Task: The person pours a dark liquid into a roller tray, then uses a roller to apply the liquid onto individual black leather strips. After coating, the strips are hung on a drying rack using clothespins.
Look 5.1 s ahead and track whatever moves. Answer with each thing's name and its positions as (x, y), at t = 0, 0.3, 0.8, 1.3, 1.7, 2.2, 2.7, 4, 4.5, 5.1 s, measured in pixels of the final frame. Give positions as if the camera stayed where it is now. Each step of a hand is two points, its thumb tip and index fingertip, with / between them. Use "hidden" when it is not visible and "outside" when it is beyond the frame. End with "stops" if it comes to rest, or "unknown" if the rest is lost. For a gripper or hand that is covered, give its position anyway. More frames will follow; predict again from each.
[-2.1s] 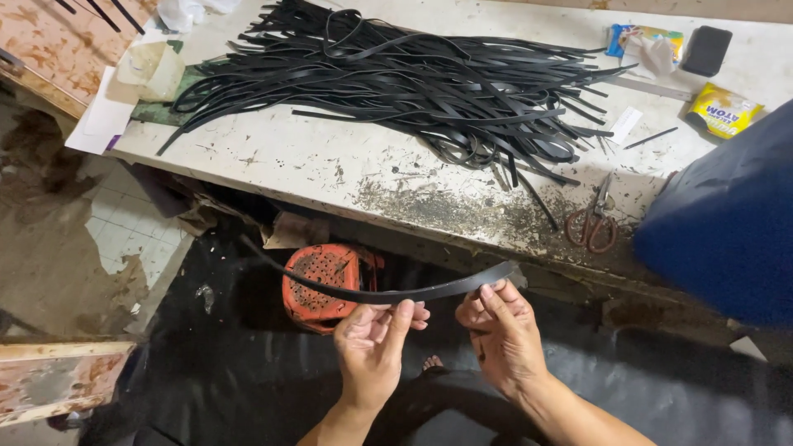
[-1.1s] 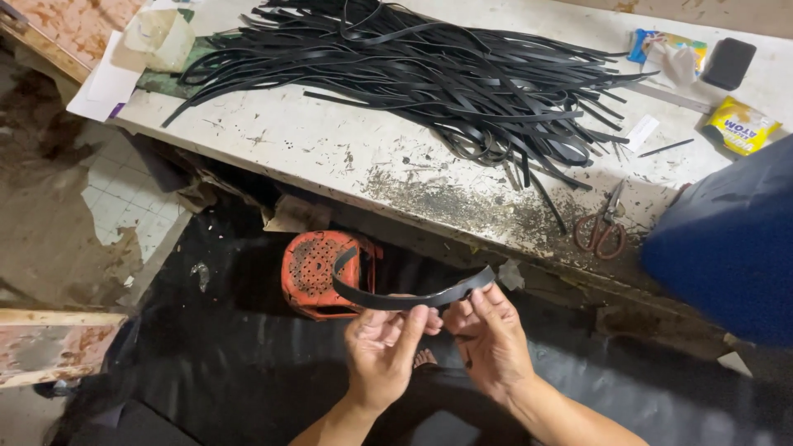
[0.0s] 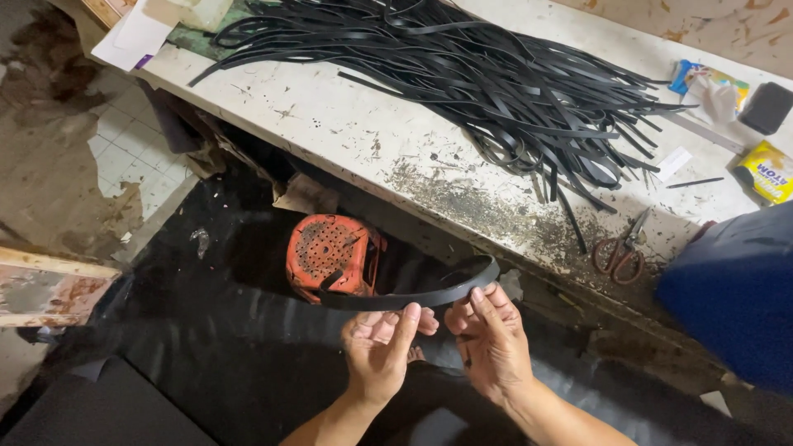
black leather strip: (403, 301) (389, 305) (366, 320) (359, 331) (366, 333) (384, 325) (393, 327) (387, 377) (384, 379) (373, 375)
left hand: (417, 308)/(428, 327) (411, 313)/(424, 328) (372, 327)/(388, 344) (362, 344)/(374, 356) (360, 350)/(380, 365) (377, 341)/(394, 353) (381, 351)/(394, 356) (410, 380)/(421, 381) (406, 381)/(409, 389) (383, 389)/(354, 407)
right hand: (475, 293)/(477, 306) (460, 290)/(464, 304) (434, 300)/(436, 309) (418, 312)/(421, 319) (426, 306)/(429, 316) (425, 306)/(424, 311) (436, 306)/(436, 315) (471, 433)/(473, 401) (440, 440)/(422, 393) (452, 312)/(430, 341)

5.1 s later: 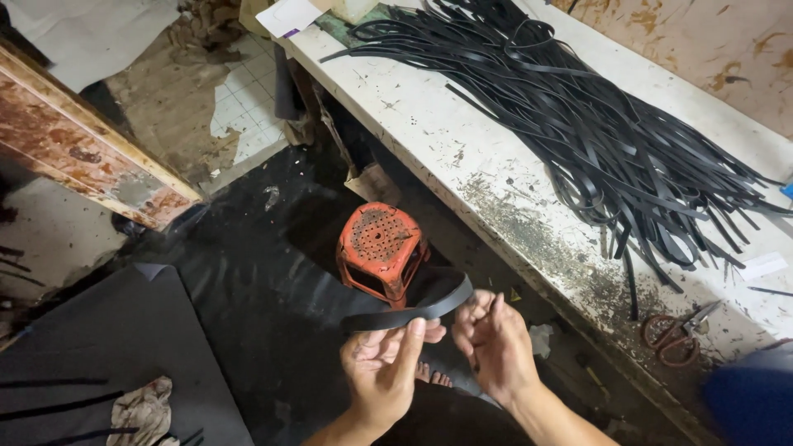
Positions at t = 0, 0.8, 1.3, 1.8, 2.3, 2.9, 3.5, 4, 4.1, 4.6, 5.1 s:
black leather strip: (419, 313) (421, 276) (438, 245) (439, 230) (406, 241) (409, 282) (434, 289) (414, 252) (412, 239) (371, 188) (383, 115)
left hand: (422, 332)/(397, 330) (375, 304)/(376, 327) (343, 301)/(324, 307) (330, 289)/(320, 298) (319, 324)/(297, 333) (333, 367)/(350, 371) (344, 371)/(360, 370) (317, 315)/(338, 319) (309, 297)/(329, 302) (278, 236)/(288, 239) (278, 172)/(292, 188)
right hand: (500, 294)/(470, 315) (432, 278)/(430, 286) (484, 233)/(488, 238) (496, 221)/(506, 224) (460, 219)/(471, 221) (464, 246)/(467, 251) (494, 257)/(498, 256) (476, 231)/(479, 225) (471, 216)/(471, 216) (466, 156)/(474, 160) (467, 82)/(473, 91)

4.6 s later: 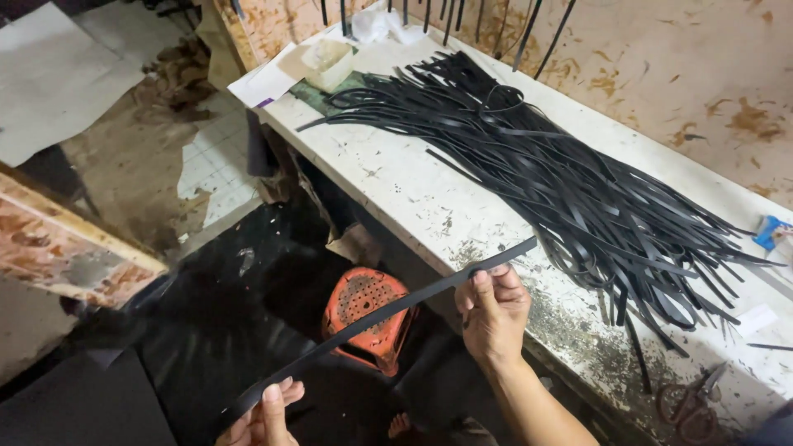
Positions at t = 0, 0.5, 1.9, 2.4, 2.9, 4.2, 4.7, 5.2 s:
black leather strip: (378, 315) (385, 231) outside outside outside hidden hidden hidden
left hand: (272, 380)/(283, 379) (269, 302)/(286, 315) (211, 67)/(234, 81) outside/(285, 7) outside unknown
right hand: (481, 274)/(490, 278) (474, 196)/(481, 205) outside outside unknown

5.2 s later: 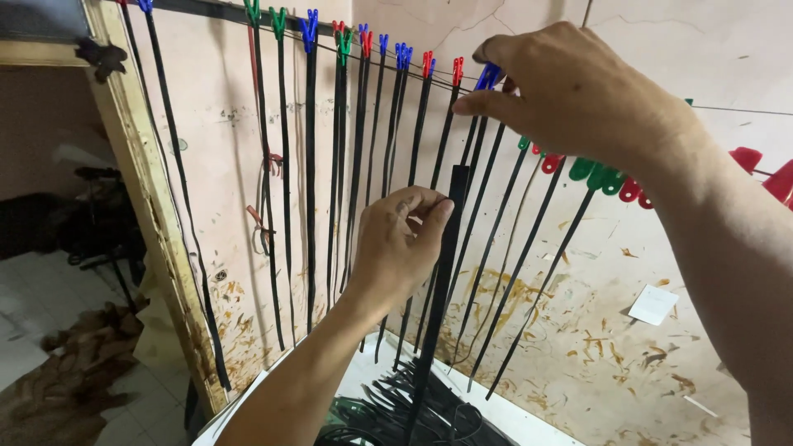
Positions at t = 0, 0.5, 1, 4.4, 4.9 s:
black leather strip: (436, 310) (426, 285) (432, 281) (216, 152) (215, 164)
blue clothespin: (489, 81) (482, 91) (476, 97) (199, 10) hidden
left hand: (445, 207)/(449, 207) (445, 177)/(448, 191) (453, 164)/(458, 166) (218, 206)/(234, 186) (219, 210)/(219, 189)
right hand: (457, 110)/(493, 87) (465, 47)/(484, 51) (456, 52)/(489, 72) (186, 9)/outside unknown

